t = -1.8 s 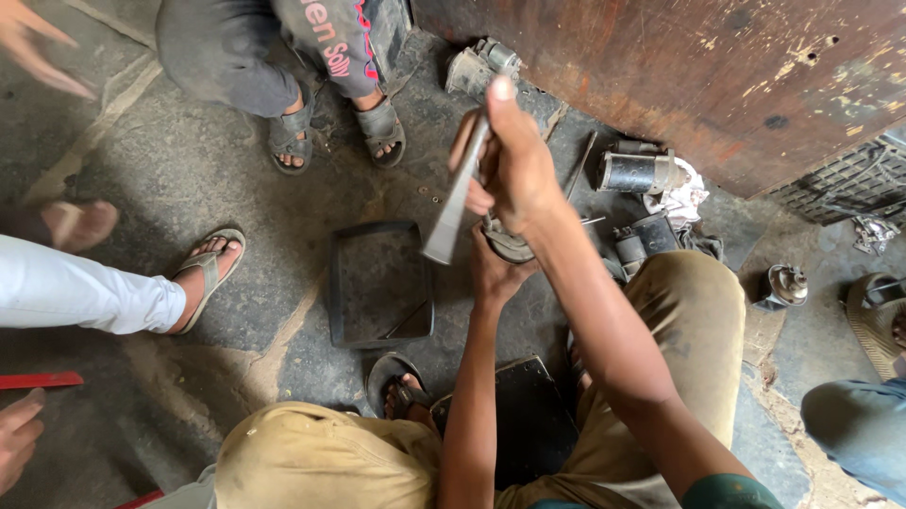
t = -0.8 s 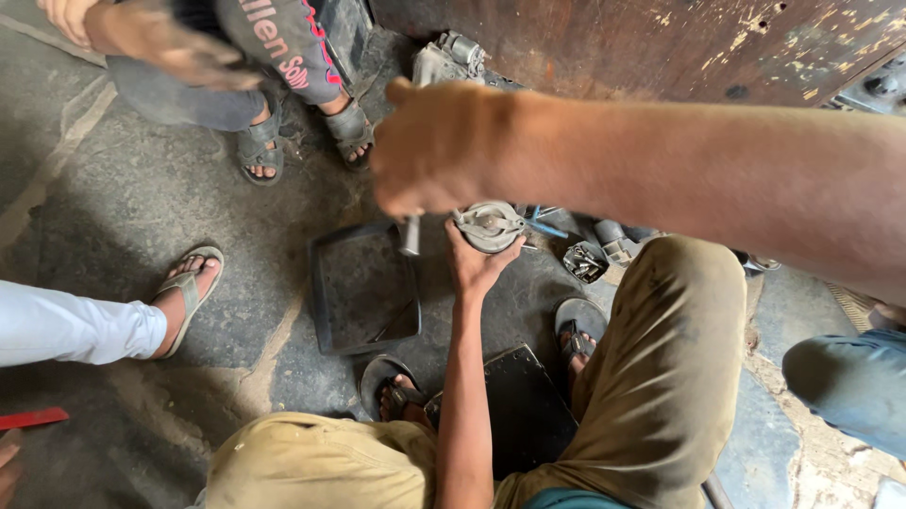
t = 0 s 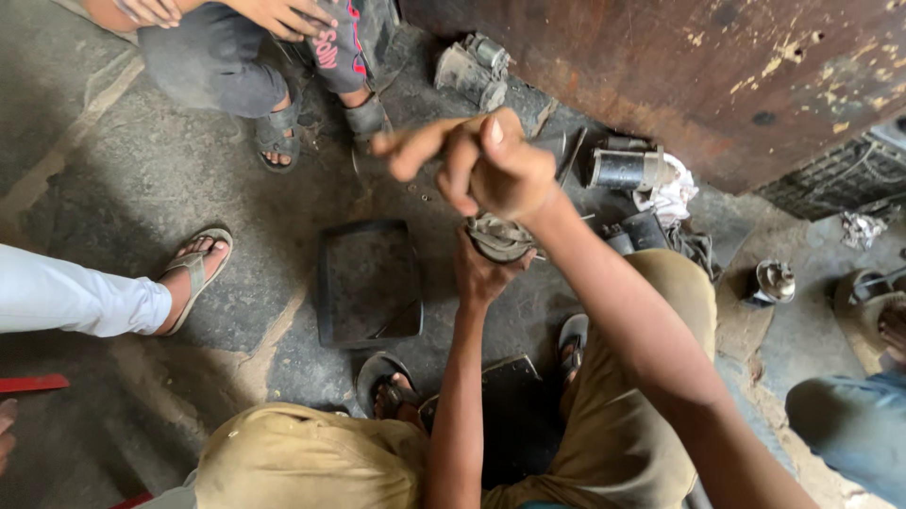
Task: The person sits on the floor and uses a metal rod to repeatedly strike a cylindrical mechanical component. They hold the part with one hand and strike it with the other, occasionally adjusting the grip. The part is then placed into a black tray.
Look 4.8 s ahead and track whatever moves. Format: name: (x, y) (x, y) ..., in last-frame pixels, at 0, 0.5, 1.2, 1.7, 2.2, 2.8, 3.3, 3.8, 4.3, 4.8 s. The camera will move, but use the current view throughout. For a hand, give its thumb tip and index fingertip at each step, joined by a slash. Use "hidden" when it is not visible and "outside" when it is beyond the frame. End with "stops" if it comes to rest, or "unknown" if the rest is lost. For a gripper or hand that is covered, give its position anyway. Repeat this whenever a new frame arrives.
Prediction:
metal T-handle socket wrench: (474, 141) (461, 147) (430, 165) (455, 156) (441, 177) (454, 173) (463, 163) (466, 147) (438, 151) (434, 155)
cylindrical starter motor body: (500, 238) (484, 251) (514, 241) (490, 250) (493, 262) (493, 262) (493, 262) (494, 277) (496, 240) (497, 242)
left hand: (545, 244)/(485, 203) (537, 238)/(478, 198) (541, 245)/(486, 202) (544, 253)/(483, 209) (406, 230)/(410, 198) (470, 191)/(471, 144) (488, 167)/(446, 136) (522, 258)/(484, 225) stops
right hand: (488, 131)/(448, 191) (530, 124)/(451, 149) (434, 175)/(463, 132) (462, 126)/(426, 147) (483, 133)/(442, 184) (473, 167)/(452, 155) (449, 201)/(462, 126) (479, 166)/(452, 120) (477, 83)/(420, 156) (405, 172)/(426, 182)

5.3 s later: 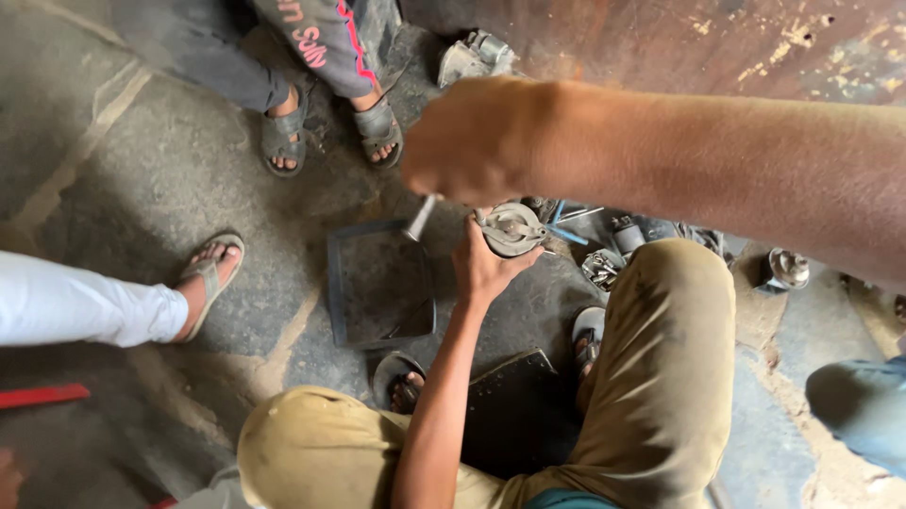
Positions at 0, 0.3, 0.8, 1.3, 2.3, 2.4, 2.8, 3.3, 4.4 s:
metal T-handle socket wrench: (425, 209) (463, 212) (501, 193) (486, 131) (486, 165) (490, 167) (511, 175) (479, 133) (458, 239)
right hand: (464, 185)/(472, 185) (444, 214)/(441, 181) (449, 166)/(439, 164) (501, 84)/(470, 174) (518, 170)/(493, 164) (519, 176)/(488, 179) (434, 139)/(440, 118) (484, 112)/(475, 142) (477, 184)/(434, 197)

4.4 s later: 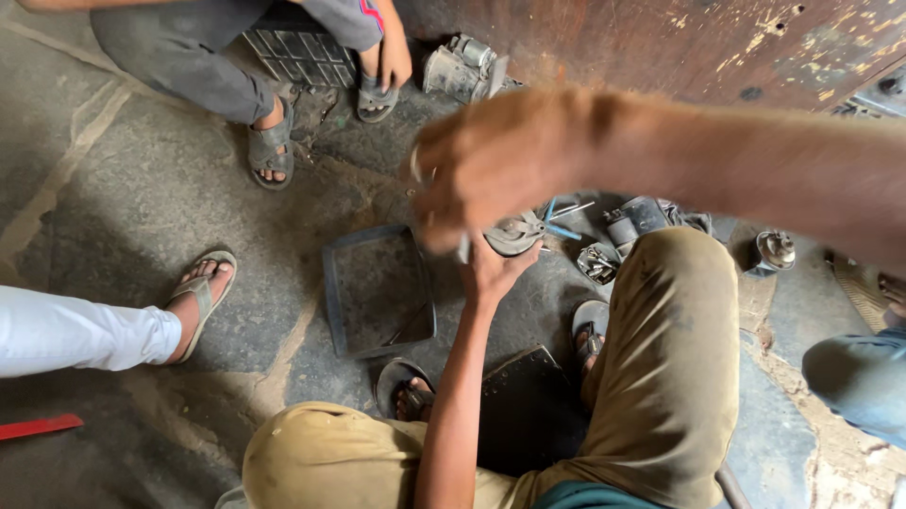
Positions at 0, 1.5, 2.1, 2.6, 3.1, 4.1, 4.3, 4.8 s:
metal T-handle socket wrench: (464, 243) (489, 133) (482, 103) (476, 100) (459, 135) (472, 89) (459, 129) (467, 99)
cylindrical starter motor body: (512, 233) (512, 229) (505, 238) (502, 242) (508, 240) (497, 245) (507, 231) (498, 239)
right hand: (481, 188)/(439, 204) (485, 84)/(481, 134) (505, 103)/(471, 117) (464, 138)/(479, 107) (468, 79)/(449, 144) (475, 129)/(467, 94) (477, 50)/(451, 130) (431, 142)/(463, 105)

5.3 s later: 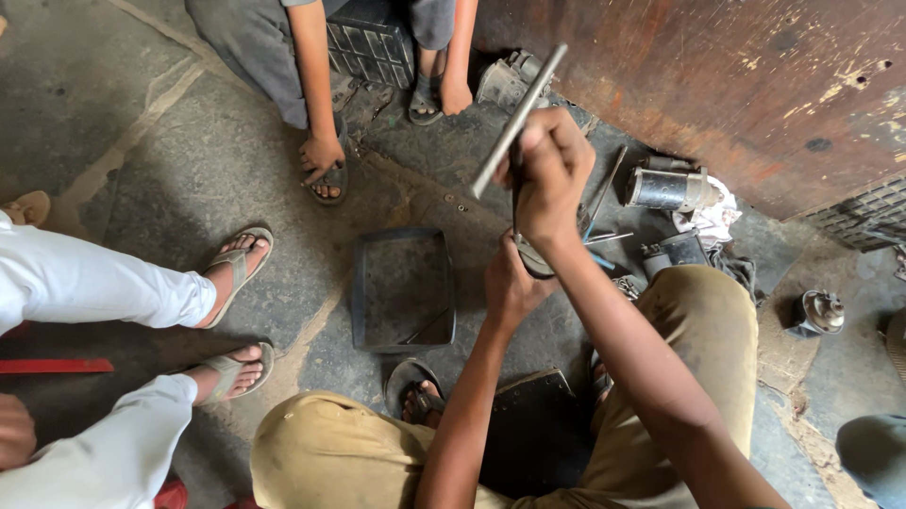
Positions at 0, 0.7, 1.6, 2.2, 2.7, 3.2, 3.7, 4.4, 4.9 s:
metal T-handle socket wrench: (520, 120) (532, 126) (580, 134) (535, 158) (545, 115) (552, 133) (547, 136) (533, 148) (527, 137)
left hand: (572, 272)/(516, 226) (575, 273)/(513, 223) (570, 273)/(517, 228) (569, 273)/(531, 245) (567, 270)/(520, 236) (568, 277)/(520, 241) (565, 273)/(528, 235) stops
right hand: (531, 125)/(517, 136) (553, 117)/(532, 132) (601, 114)/(579, 112) (572, 96)/(533, 157) (480, 161)/(556, 115) (619, 101)/(558, 149) (530, 188)/(536, 147) (548, 149)/(520, 163) (495, 168)/(522, 146)

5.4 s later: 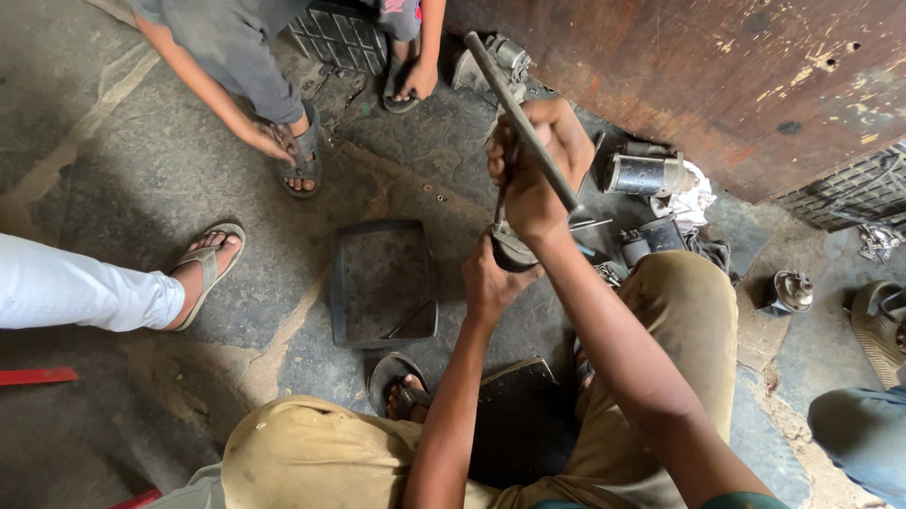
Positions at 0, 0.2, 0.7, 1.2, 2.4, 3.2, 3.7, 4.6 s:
metal T-handle socket wrench: (521, 123) (507, 120) (507, 118) (517, 125) (547, 106) (518, 112) (520, 105) (547, 111)
right hand: (540, 121)/(515, 128) (520, 132)/(496, 142) (511, 146)/(493, 133) (534, 138)/(509, 134) (574, 115)/(526, 131) (558, 91)/(504, 131) (535, 130)/(506, 123) (560, 93)/(523, 137)

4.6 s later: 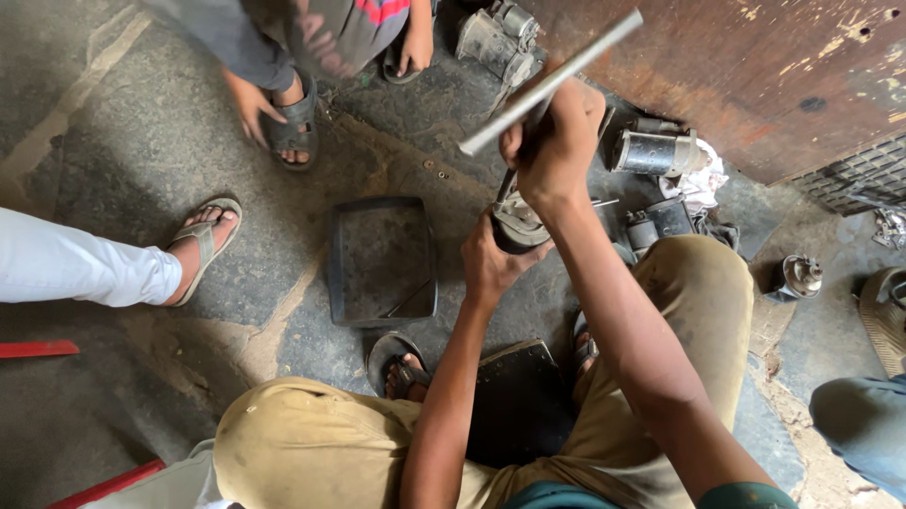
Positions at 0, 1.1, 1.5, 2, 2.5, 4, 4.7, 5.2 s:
metal T-handle socket wrench: (549, 85) (507, 61) (518, 90) (496, 84) (485, 95) (512, 58) (505, 75) (507, 87)
right hand: (563, 65)/(523, 113) (517, 91)/(492, 105) (505, 92)/(502, 102) (475, 123)/(490, 109) (474, 144)/(482, 114) (512, 93)/(494, 113) (518, 102)/(479, 120) (506, 109)/(500, 112)

